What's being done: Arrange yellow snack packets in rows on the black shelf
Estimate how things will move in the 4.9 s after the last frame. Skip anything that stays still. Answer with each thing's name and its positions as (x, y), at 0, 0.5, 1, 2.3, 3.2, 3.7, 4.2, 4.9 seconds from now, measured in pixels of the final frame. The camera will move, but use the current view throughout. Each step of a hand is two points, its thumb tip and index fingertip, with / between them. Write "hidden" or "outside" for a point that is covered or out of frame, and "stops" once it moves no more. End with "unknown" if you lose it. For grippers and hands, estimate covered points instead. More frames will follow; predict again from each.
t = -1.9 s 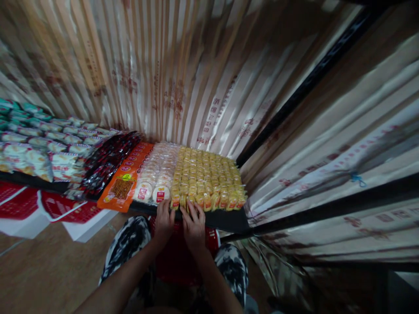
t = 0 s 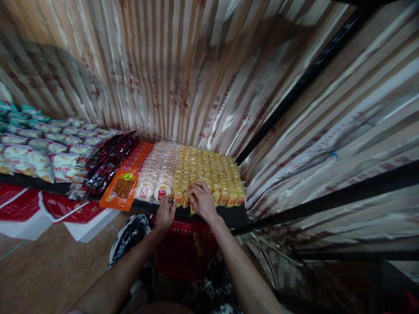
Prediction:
yellow snack packet: (185, 201) (185, 201) (185, 201) (190, 208) (191, 208) (194, 205) (194, 203) (195, 201)
left hand: (174, 202)/(173, 198) (174, 202)/(173, 197) (174, 202)/(174, 197) (175, 203)/(174, 197) (186, 214)/(184, 208) (190, 210)/(189, 206) (191, 207)/(190, 204) (191, 208)/(190, 210)
right hand: (192, 196)/(189, 196) (190, 196)/(188, 196) (188, 196)/(188, 196) (193, 212)/(200, 201) (203, 208)/(206, 197) (203, 206)/(208, 196) (204, 208)/(208, 198) (205, 204)/(205, 203)

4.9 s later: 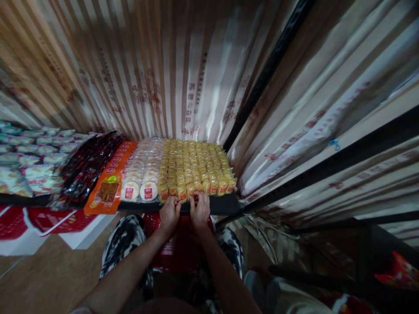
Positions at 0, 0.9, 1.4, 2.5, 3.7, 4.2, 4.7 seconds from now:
yellow snack packet: (182, 194) (182, 195) (182, 194) (182, 194) (172, 194) stops
left hand: (179, 202)/(178, 204) (179, 201)/(179, 204) (179, 201)/(179, 203) (180, 201)/(180, 203) (160, 212)/(162, 198) (158, 210)/(160, 196) (162, 204)/(161, 191)
right hand: (192, 197)/(193, 195) (194, 198)/(191, 193) (195, 202)/(194, 191) (201, 199)/(203, 188) (195, 225)/(194, 212) (195, 229)/(193, 216) (187, 224)/(186, 212)

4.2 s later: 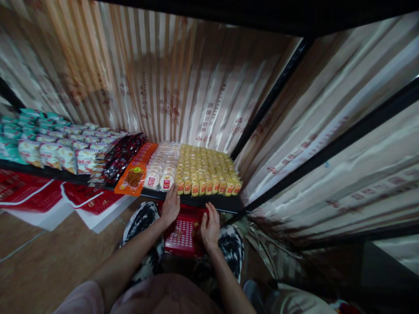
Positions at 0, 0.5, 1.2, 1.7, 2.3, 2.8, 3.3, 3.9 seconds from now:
left hand: (178, 196)/(179, 187) (180, 193)/(179, 183) (146, 163)/(149, 160) unknown
right hand: (207, 214)/(206, 204) (201, 209)/(200, 200) (189, 200)/(185, 190) (178, 186)/(177, 177) (179, 186)/(177, 178) (179, 185)/(178, 178) (180, 185)/(179, 178) (183, 185)/(181, 178)

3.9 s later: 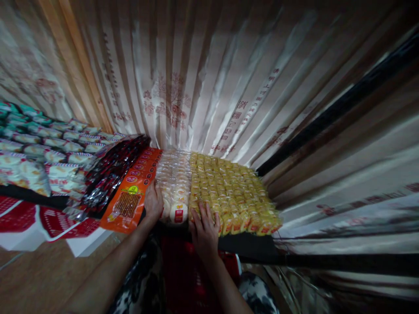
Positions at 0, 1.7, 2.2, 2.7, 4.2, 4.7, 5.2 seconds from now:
right hand: (194, 221)/(192, 210) (183, 193)/(181, 186) (196, 187)/(194, 180) (198, 190)/(197, 182) (200, 187)/(199, 178) (200, 184)/(200, 175) (192, 228)/(185, 215)

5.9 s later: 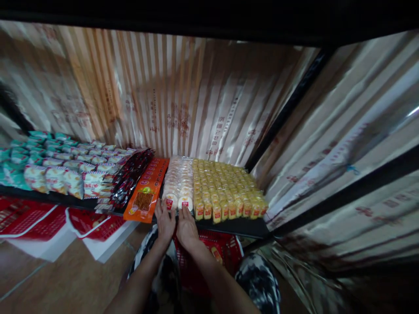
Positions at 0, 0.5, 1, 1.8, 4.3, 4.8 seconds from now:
left hand: (172, 208)/(166, 199) (172, 213)/(171, 204) (179, 199)/(178, 188) (179, 197)/(174, 187) unknown

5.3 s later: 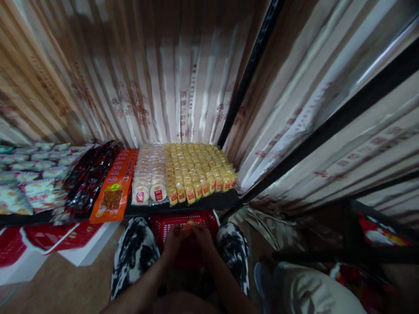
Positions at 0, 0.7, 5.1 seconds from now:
yellow snack packet: (189, 226) (200, 219) hidden
left hand: (186, 228)/(183, 226) (195, 222)/(191, 214) unknown
right hand: (190, 223)/(189, 228) (205, 215)/(207, 212) unknown

